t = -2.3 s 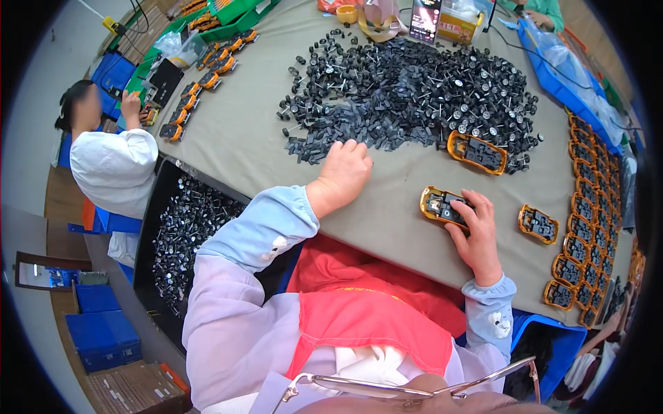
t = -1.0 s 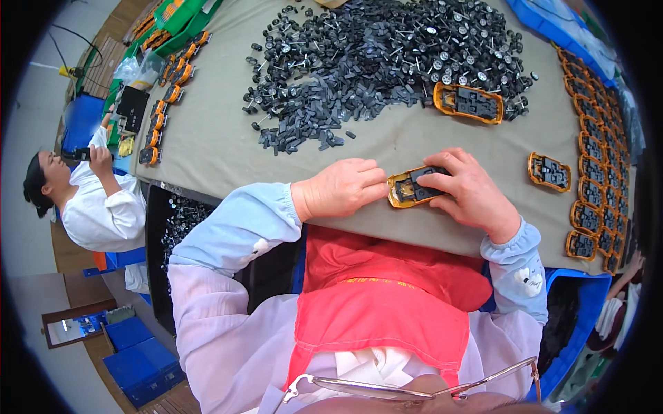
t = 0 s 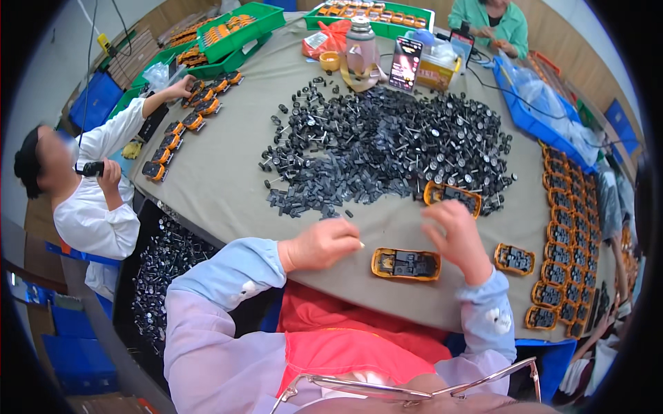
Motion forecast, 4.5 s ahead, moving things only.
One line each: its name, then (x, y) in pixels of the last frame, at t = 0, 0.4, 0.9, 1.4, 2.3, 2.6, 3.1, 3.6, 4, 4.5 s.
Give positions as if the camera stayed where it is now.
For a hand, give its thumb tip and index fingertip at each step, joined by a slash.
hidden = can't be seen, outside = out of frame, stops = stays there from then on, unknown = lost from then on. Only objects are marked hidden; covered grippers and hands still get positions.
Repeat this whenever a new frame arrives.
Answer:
orange toy car body: (406, 265) (406, 265) (406, 265) (406, 265) (409, 262) (408, 262) (399, 261) (383, 262) stops
axle with two black wheels: hidden hidden hidden (458, 266) (448, 273) (433, 272) (418, 268) (403, 263) (399, 260) (400, 265)
axle with two black wheels: hidden hidden hidden (339, 225) (373, 248) (389, 259) (375, 258) (362, 258) stops
left hand: (351, 256)/(358, 253) (305, 162)/(304, 161) (329, 140)/(327, 140) (332, 241)/(333, 232) (383, 270)/(400, 242) (381, 268)/(398, 244) (375, 266)/(394, 239) (355, 271)/(369, 242) stops
right hand: (421, 234)/(419, 221) (410, 145)/(414, 143) (418, 135)/(419, 132) (460, 277)/(461, 273) (440, 288)/(446, 279) (432, 289)/(438, 280) (418, 281)/(419, 261) (536, 377)/(534, 377) (513, 376)/(512, 377) (531, 389)/(534, 388)

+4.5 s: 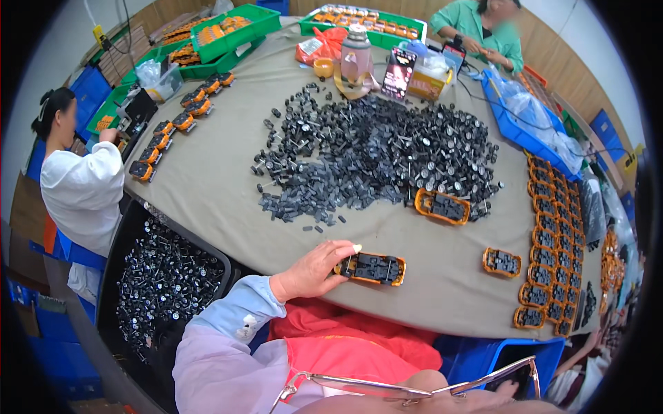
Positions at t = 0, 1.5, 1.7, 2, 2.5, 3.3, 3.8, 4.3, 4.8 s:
orange toy car body: (370, 268) (362, 265) (360, 266) (371, 267) (379, 268) (372, 267) (380, 252) (237, 214) (170, 169)
black toy car base plate: hidden (358, 262) (357, 263) (369, 262) (380, 266) (373, 265) (378, 250) (233, 213) (169, 166)
left hand: (346, 279)/(360, 248) (353, 277)/(359, 234) (354, 278)/(361, 235) (358, 281)/(365, 248) (358, 278)/(372, 267) (356, 290)/(372, 268) (351, 273)/(353, 251) (240, 208)/(251, 205) (165, 167)/(170, 168)
right hand: (521, 385)/(524, 384) (380, 281)/(375, 262) (377, 284)/(372, 262) (388, 291)/(397, 248) (387, 288)/(394, 255) (391, 283)/(394, 256) (393, 263)/(392, 249) (395, 269)/(391, 261) (436, 259)/(436, 254)

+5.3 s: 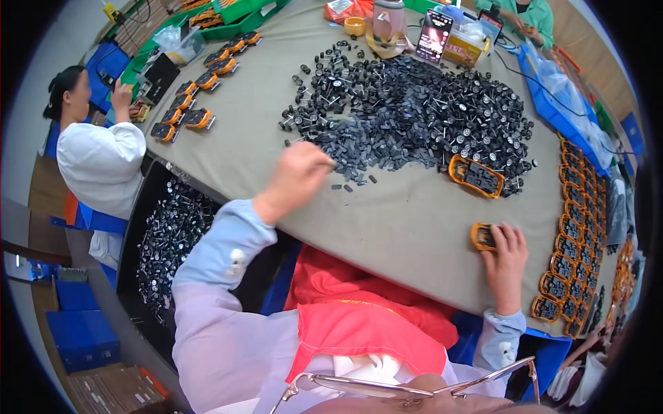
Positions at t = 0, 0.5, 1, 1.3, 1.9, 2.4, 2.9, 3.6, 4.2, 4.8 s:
orange toy car body: (491, 238) (423, 232) (411, 231) (408, 232) (405, 234) (403, 240) (419, 239) stops
axle with two black wheels: hidden hidden hidden hidden hidden hidden hidden (457, 143) (443, 169) (453, 245)
axle with two black wheels: hidden hidden hidden hidden hidden hidden hidden (317, 111) (321, 138) (395, 236)
left hand: (322, 163)/(322, 159) (366, 180)/(369, 177) (368, 214)/(379, 212) (375, 233)/(383, 230) (371, 233)/(377, 232) (364, 245)/(371, 242) (303, 137)/(304, 133) (320, 114)/(319, 110) (323, 144)/(320, 138) (390, 248)/(406, 223)
right hand: (488, 253)/(498, 227) (426, 250)/(428, 219) (417, 249)/(413, 221) (416, 249)/(411, 222) (416, 251)/(411, 226) (414, 259)/(408, 233) (456, 170)/(454, 156) (462, 132)/(460, 128) (447, 176)/(448, 168) (451, 260)/(454, 252)

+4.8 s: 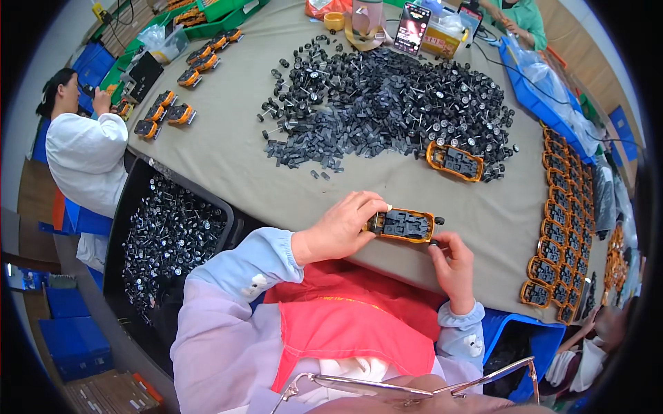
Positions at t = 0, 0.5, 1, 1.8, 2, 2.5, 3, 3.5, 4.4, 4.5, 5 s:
orange toy car body: (400, 225) (397, 223) (385, 216) (395, 216) (392, 216) (390, 213) (390, 213) (390, 213) (390, 213) (386, 211) (384, 215)
black toy car base plate: hidden hidden hidden hidden hidden hidden hidden hidden (431, 246) (416, 225) (385, 214)
axle with two black wheels: (436, 231) (417, 223) (404, 219) (422, 224) (408, 221) (411, 217) (411, 217) (411, 217) (411, 217) hidden hidden
axle with two black wheels: (376, 221) (380, 219) (366, 208) (369, 208) (369, 208) (371, 209) (371, 209) (371, 209) (371, 209) (368, 207) hidden
left hand: (372, 235)/(387, 209) (370, 234)/(388, 206) (356, 225)/(376, 193) (400, 235)/(425, 203) (388, 235)/(413, 199) (348, 223)/(358, 186) (351, 221)/(358, 187) (335, 211)/(338, 183) (374, 235)/(379, 211) (363, 221)/(370, 185) (367, 228)/(377, 185)
right hand: (435, 247)/(438, 238) (418, 247)/(421, 230) (446, 262)/(461, 230) (414, 240)/(429, 205) (461, 257)/(472, 239) (475, 349)/(475, 346) (485, 346)/(485, 344) (540, 352)/(545, 349) (435, 271)/(447, 248) (426, 249)/(438, 224) (398, 236)/(401, 210)

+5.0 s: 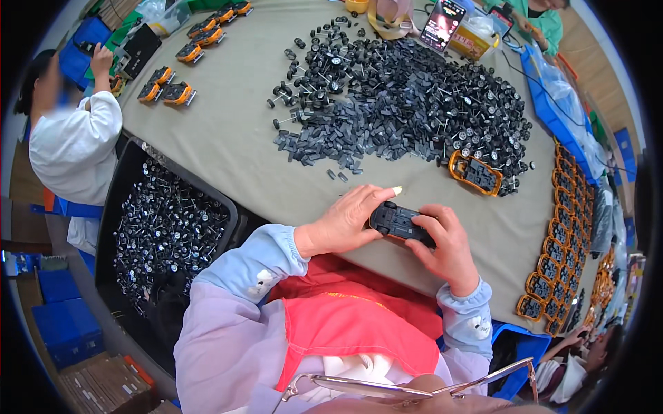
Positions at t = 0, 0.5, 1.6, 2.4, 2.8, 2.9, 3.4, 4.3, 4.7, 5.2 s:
orange toy car body: (177, 94) (177, 94) (177, 94) (176, 96) (150, 114) (143, 115) (145, 108) (150, 92) stops
orange toy car body: (402, 225) (415, 227) (240, 170) (151, 117) (132, 136) (126, 136) (124, 134) (113, 121) stops
orange toy car body: (476, 173) (476, 173) (476, 173) (476, 173) (476, 173) (476, 173) (476, 173) (468, 173) (436, 212) (428, 215)
black toy car base plate: (175, 92) (175, 92) (175, 92) (173, 94) (147, 112) (140, 114) (142, 106) (147, 90) stops
black toy car base plate: (402, 223) (443, 227) (174, 230) (138, 121) (124, 137) (119, 137) (118, 134) (111, 118) stops
left hand: (380, 234)/(397, 191) (395, 237)/(407, 221) (275, 161)/(291, 153) (202, 93)/(182, 84) (177, 111)/(162, 105) (169, 111)/(155, 105) (173, 94)/(162, 86) (340, 176)/(342, 171) (337, 185)/(338, 182) (340, 210)/(340, 207)
right hand: (412, 246)/(420, 221) (416, 250)/(433, 213) (413, 215)/(412, 195) (417, 210)/(414, 203) (417, 208)/(414, 200) (419, 207)/(416, 200) (418, 218)/(415, 214) (469, 197)/(473, 176) (444, 232)/(443, 219) (439, 232)/(438, 221)

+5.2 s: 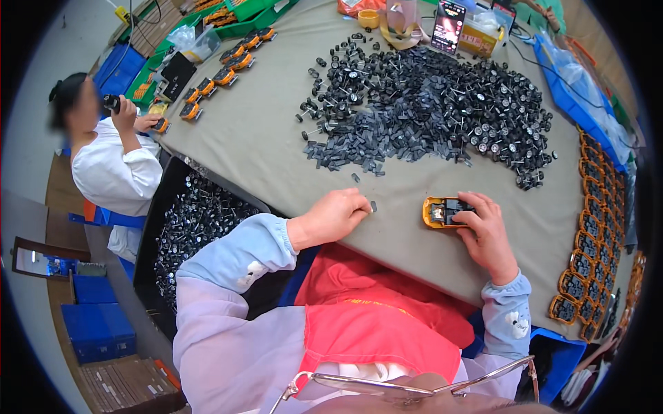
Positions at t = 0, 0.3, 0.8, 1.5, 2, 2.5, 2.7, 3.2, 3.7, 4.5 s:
orange toy car body: (451, 213) (434, 217) (420, 217) (414, 224) (439, 219) (468, 207) (468, 207) (468, 207) (468, 207) (442, 204)
axle with two black wheels: hidden hidden hidden hidden hidden hidden hidden (523, 157) (529, 214) (482, 205)
axle with two black wheels: hidden hidden hidden hidden hidden hidden hidden (351, 99) (340, 100) (419, 197)
left hand: (366, 212)/(367, 210) (363, 208)/(372, 206) (386, 222)/(397, 218) (379, 239)/(384, 234) (348, 187)/(349, 182) (357, 162)/(358, 160) (350, 125)/(352, 122) (352, 100)/(347, 99) (345, 101)/(345, 97) (414, 214)/(432, 182)
right hand: (464, 231)/(461, 219) (452, 235)/(447, 223) (437, 232)/(431, 222) (432, 239)/(427, 228) (453, 240)/(448, 224) (486, 191)/(490, 179) (475, 151)/(479, 139) (528, 155)/(526, 152) (520, 223)/(521, 217) (476, 223)/(478, 213)

